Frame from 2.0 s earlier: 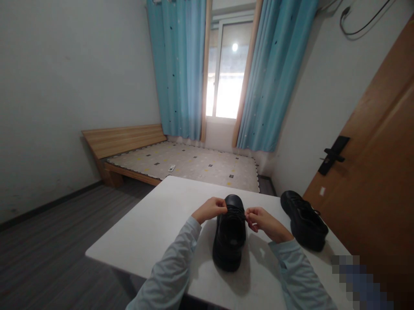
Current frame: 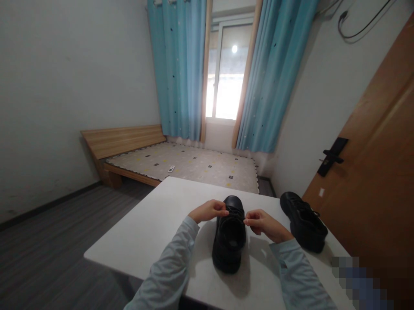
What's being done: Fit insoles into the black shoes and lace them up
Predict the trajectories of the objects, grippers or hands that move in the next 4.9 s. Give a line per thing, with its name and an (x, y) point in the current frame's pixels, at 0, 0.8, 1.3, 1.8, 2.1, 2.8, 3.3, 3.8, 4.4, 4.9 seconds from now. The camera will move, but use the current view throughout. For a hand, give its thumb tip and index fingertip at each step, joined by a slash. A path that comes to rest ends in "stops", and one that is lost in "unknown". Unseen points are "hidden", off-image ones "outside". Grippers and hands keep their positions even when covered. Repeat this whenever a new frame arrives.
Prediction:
black shoe: (229, 235) (229, 235) (230, 233) (232, 233) (239, 229) (266, 212) (272, 212) stops
black shoelace: (236, 215) (236, 213) (236, 213) (237, 213) (240, 206) (264, 196) (269, 196) (271, 196) stops
left hand: (231, 214)/(223, 216) (224, 198)/(221, 206) (222, 201)/(220, 206) (221, 205)/(220, 206) (219, 206)/(219, 206) (217, 207)/(218, 208) (217, 207)/(218, 209) (217, 208)/(218, 209) stops
right hand: (243, 221)/(249, 225) (252, 202)/(253, 204) (227, 258)/(228, 246) (235, 257)/(233, 252) (246, 243)/(244, 241) (273, 222)/(272, 219) (279, 222)/(279, 220) (281, 222)/(281, 219) (285, 230)/(281, 222) (238, 269)/(229, 268)

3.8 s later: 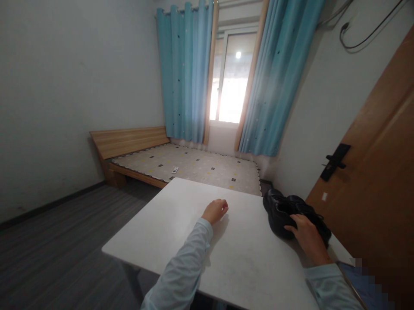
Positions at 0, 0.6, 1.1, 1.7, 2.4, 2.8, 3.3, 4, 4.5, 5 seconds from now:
black shoe: (280, 214) (280, 215) (281, 214) (281, 214) (281, 213) (278, 215) (250, 230) (241, 236) (240, 235) (242, 240)
black shoelace: (277, 198) (277, 200) (279, 200) (279, 200) (278, 199) (276, 201) (253, 211) (245, 218) stops
left hand: (226, 208)/(227, 209) (227, 209)/(227, 210) (228, 210)/(228, 212) (227, 210)/(228, 212) (227, 210)/(228, 212) (226, 210)/(228, 212) (227, 209)/(227, 211) (228, 208)/(227, 209) (230, 207)/(230, 207) (233, 201)/(233, 202)
right hand: (287, 223)/(287, 220) (291, 229)/(287, 222) (249, 262)/(241, 261) (275, 234)/(270, 218) (288, 225)/(284, 214) (286, 225)/(280, 216) (264, 246)/(252, 238) (251, 257)/(239, 256) (246, 260)/(235, 250) (251, 243)/(247, 236)

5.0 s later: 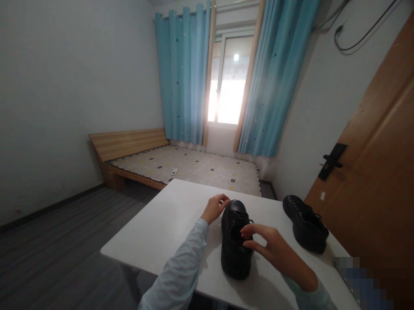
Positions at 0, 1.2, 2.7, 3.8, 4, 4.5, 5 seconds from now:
black shoe: (236, 239) (235, 234) (234, 227) stops
black shoelace: (240, 218) (241, 212) (245, 208) (243, 211) (241, 210) (237, 210) (238, 209)
left hand: (229, 201)/(230, 202) (237, 208)/(240, 207) (234, 203)/(238, 202) (240, 212)/(238, 208) (238, 209)/(237, 207) (234, 199)/(234, 201) (236, 206)/(235, 205)
right hand: (245, 242)/(241, 235) (240, 217)/(240, 212) (256, 203)/(258, 206) (245, 210)/(244, 213) (244, 211)/(243, 212) (242, 215)/(238, 210) (242, 215)/(238, 210)

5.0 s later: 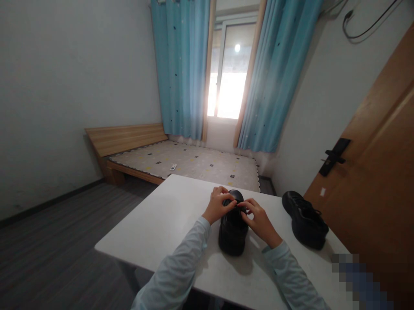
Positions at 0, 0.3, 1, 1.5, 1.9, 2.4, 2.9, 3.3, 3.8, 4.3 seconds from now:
left hand: (236, 203)/(235, 202) (236, 208)/(236, 204) (234, 210)/(237, 205) (232, 208)/(235, 206) (238, 212)/(237, 206) (236, 211)/(235, 207) (233, 209)/(235, 205) (234, 208)/(236, 204) (232, 205)/(234, 201) (231, 202)/(230, 196)
right hand: (242, 212)/(237, 207) (243, 211)/(237, 207) (245, 210)/(238, 207) (245, 211)/(237, 206) (245, 210)/(237, 206) (245, 212)/(237, 208) (243, 211)/(239, 210) (244, 206)/(241, 205) (251, 200)/(250, 201) (258, 199)/(257, 200)

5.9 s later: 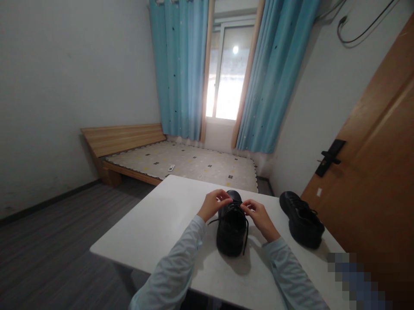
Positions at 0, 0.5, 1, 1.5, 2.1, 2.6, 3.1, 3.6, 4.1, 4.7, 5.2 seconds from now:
left hand: (232, 200)/(229, 199) (236, 208)/(234, 205) stops
right hand: (240, 205)/(241, 207) (238, 204)/(240, 206) (240, 202)/(241, 205) (240, 203)/(241, 204) (243, 206)/(240, 205) (242, 204)/(243, 205) (243, 204)/(242, 203) (249, 207)/(246, 204) (250, 199)/(252, 199) (251, 202)/(248, 200) (247, 207)/(244, 199)

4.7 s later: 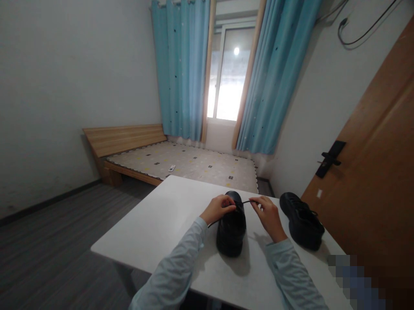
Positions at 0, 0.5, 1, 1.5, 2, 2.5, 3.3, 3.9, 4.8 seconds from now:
black shoelace: (243, 203) (241, 209) (235, 207) (234, 205) (235, 205) (232, 204) (231, 200) (232, 201) (233, 206)
left hand: (235, 208)/(234, 205) (235, 207)/(231, 206) (233, 205)/(231, 206) (233, 202)/(233, 203) (233, 207)/(233, 203) (226, 201)/(228, 199) (225, 193)/(227, 192) (228, 194)/(231, 191) (226, 198)/(231, 198)
right hand: (252, 204)/(249, 202) (248, 208)/(245, 200) (236, 217)/(235, 202) (240, 218)/(235, 202) (242, 219)/(237, 202) (242, 219)/(239, 203) (242, 219)/(241, 208) (243, 218)/(241, 208) (243, 205)/(243, 206)

